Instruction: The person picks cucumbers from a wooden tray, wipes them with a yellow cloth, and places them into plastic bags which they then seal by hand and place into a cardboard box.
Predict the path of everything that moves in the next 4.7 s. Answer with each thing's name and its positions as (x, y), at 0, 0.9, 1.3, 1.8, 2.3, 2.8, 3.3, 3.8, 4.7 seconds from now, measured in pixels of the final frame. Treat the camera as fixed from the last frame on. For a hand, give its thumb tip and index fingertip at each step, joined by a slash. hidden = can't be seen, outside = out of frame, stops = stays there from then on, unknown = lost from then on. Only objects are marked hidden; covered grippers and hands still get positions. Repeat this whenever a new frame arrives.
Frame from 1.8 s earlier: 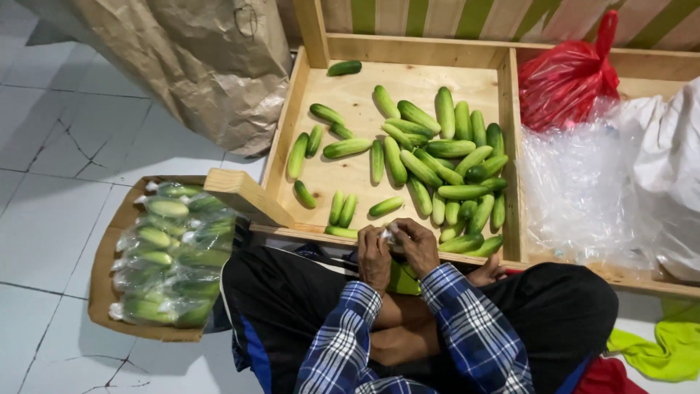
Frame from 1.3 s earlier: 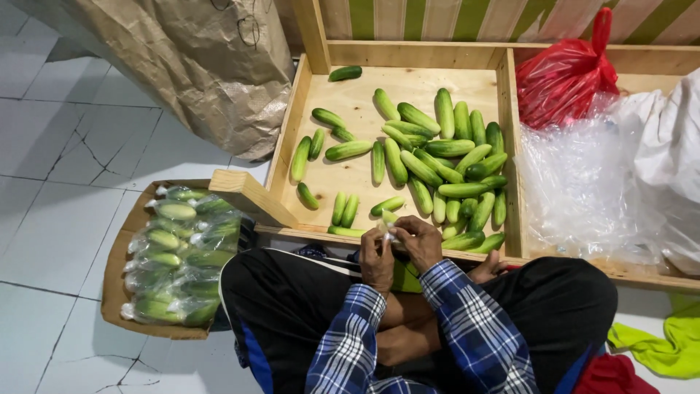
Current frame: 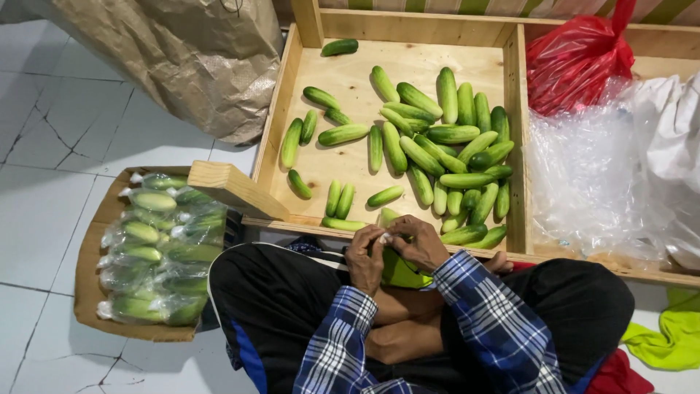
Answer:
cucumber in knotted clear bag: (393, 239) (393, 234) (392, 231) (391, 233) (393, 233) (394, 234) (396, 239) (379, 239) (112, 297)
left hand: (382, 236)/(383, 231) (387, 232)/(385, 232) (381, 231)/(382, 231) (393, 234)/(386, 228) (392, 235)/(385, 228) (390, 233)/(386, 231) (389, 235)/(388, 234) (356, 243)/(356, 244) (79, 299)/(82, 306)
right hand: (387, 239)/(386, 233) (392, 233)/(388, 231) (389, 231)/(387, 227) (391, 233)/(382, 230) (391, 234)/(389, 226) (389, 233)/(386, 225) (393, 236)/(384, 221) (385, 251)/(381, 219) (132, 297)/(142, 281)

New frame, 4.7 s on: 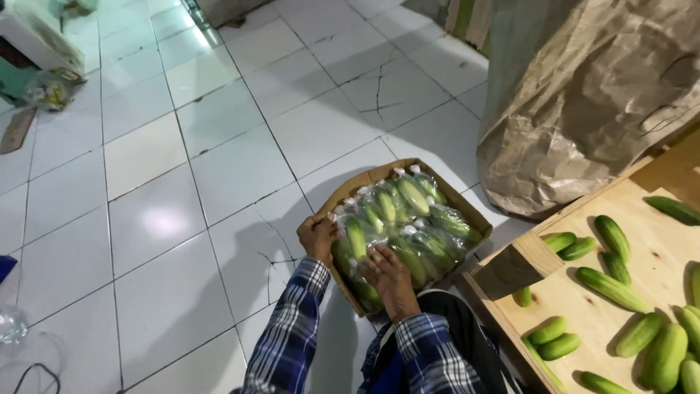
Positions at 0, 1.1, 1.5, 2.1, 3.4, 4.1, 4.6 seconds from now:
cucumber in knotted clear bag: (354, 238) (337, 240) (344, 238) stops
green cucumber: (559, 347) (559, 347) (559, 347) (559, 347) (561, 352) outside outside
green cucumber: (602, 384) (602, 384) (602, 384) (602, 384) (602, 384) outside outside
left hand: (332, 216)/(329, 221) (318, 228)/(317, 231) (338, 257)/(344, 251) (481, 331)/(489, 326) (551, 364)/(557, 349) outside outside
right hand: (377, 258)/(378, 247) (351, 272)/(347, 258) (368, 269)/(351, 264) (496, 365)/(477, 332) (569, 357)/(562, 344) outside outside

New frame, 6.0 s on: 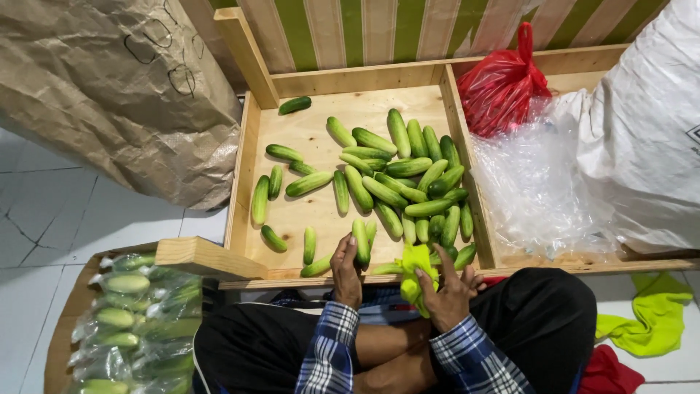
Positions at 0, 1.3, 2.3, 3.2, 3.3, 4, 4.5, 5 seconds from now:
yellow cloth: (417, 275) (401, 288) (396, 281) (432, 264) (427, 267) (416, 284) (405, 280) (385, 288)
green cucumber: (361, 241) (389, 291) (386, 291) (405, 287) (400, 285) (388, 275) (375, 283) (352, 281)
left hand: (355, 238)/(363, 232) (377, 281)/(392, 263) (373, 276)/(383, 270) (398, 277)/(406, 272) (389, 270)/(398, 265) (364, 262)/(379, 253) (356, 263)/(377, 254) (335, 262)/(350, 260)
right hand: (421, 271)/(434, 248) (406, 305)/(398, 288) (405, 299)/(400, 278) (425, 267)/(420, 247) (421, 285)/(414, 262) (401, 321)/(400, 299) (394, 294)/(392, 273) (391, 311)/(382, 292)

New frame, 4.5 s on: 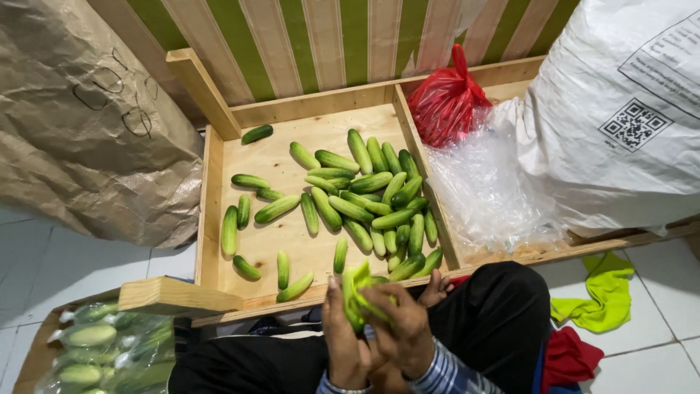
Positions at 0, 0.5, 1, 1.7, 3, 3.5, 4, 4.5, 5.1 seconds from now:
yellow cloth: (370, 293) (361, 304) (364, 328) stops
green cucumber: (351, 300) (329, 301) (349, 289) (421, 211) (383, 221) (342, 242) (332, 283) (343, 309) (321, 300)
clear plastic bag: hidden hidden hidden (450, 215) (419, 250) (384, 237) (360, 260) (369, 274) (359, 277)
left hand: (331, 283)/(350, 271) (311, 284)/(326, 280) (333, 271)/(347, 270) (438, 201)/(428, 209) (404, 221)/(402, 220) (372, 242)/(359, 213) (347, 269)/(346, 270) (359, 301)/(354, 294) (334, 290)/(333, 293)
right hand: (370, 308)/(365, 288) (373, 325)/(362, 308) (392, 293)/(389, 284) (446, 223)/(449, 220) (432, 220)/(434, 213) (404, 220)/(399, 216) (367, 267)/(372, 260) (356, 294)/(354, 288) (371, 283)/(368, 277)

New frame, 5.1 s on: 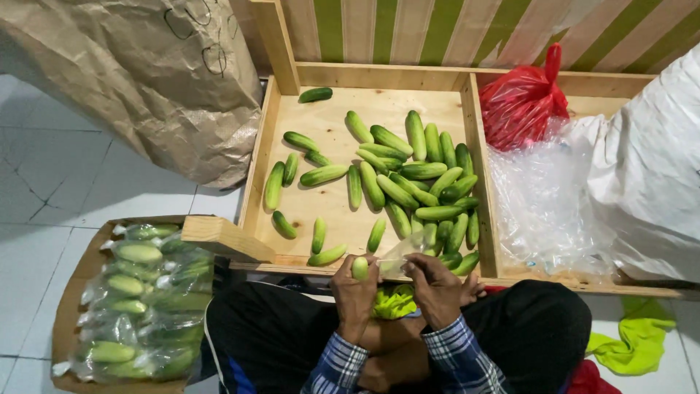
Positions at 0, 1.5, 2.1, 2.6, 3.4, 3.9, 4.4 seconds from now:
green cucumber: (360, 268) (403, 273) (412, 274) (413, 260) (419, 258) (406, 248) (399, 252)
clear plastic bag: (400, 255) (402, 246) (405, 239) (397, 243) (398, 246) (404, 247) (398, 234)
left hand: (374, 262)/(373, 264) (393, 273)/(390, 269) (390, 250)/(391, 246) (400, 247)/(400, 248) (404, 250)/(405, 246) (400, 245)/(400, 241) (392, 240)/(387, 198)
right hand: (411, 264)/(409, 257) (419, 278)/(418, 258) (412, 283)/(407, 251) (402, 267)/(406, 240) (411, 270)/(417, 236) (407, 271)/(418, 236) (413, 241)/(412, 243)

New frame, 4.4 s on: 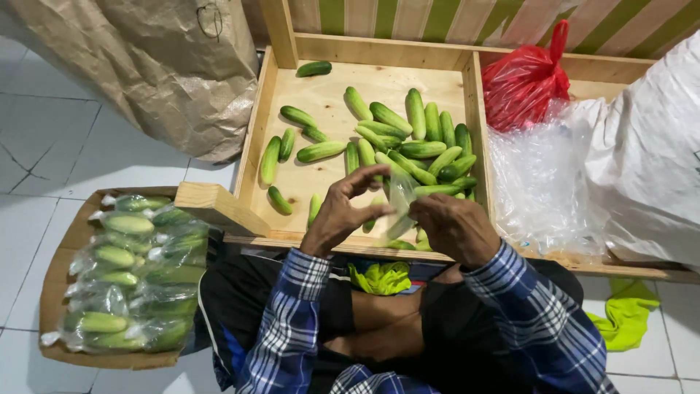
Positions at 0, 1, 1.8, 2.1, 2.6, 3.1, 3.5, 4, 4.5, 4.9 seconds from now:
green cucumber: (400, 224) (392, 225) (391, 240) (393, 235) (380, 225) (385, 217) (392, 230) (396, 226) (396, 225) (393, 257)
clear plastic bag: (400, 206) (399, 215) (390, 228) (392, 224) (388, 216) (390, 214) (390, 224) (397, 223) (396, 221) (395, 248)
left hand: (395, 210)/(391, 168) (401, 206)/(396, 199) (385, 212)/(382, 206) (377, 208)/(376, 203) (381, 207)/(377, 202) (376, 208)/(373, 204) (384, 215)/(379, 201) (401, 212)/(400, 209) (402, 208)/(401, 207) (414, 218)/(412, 215)
right hand: (415, 214)/(414, 215) (437, 205)/(428, 200) (409, 210)/(412, 202) (414, 203)/(410, 200) (429, 204)/(420, 176) (414, 205)/(411, 197) (409, 209)/(409, 200) (408, 212)/(408, 205) (406, 224)/(408, 213) (412, 228)/(419, 204)

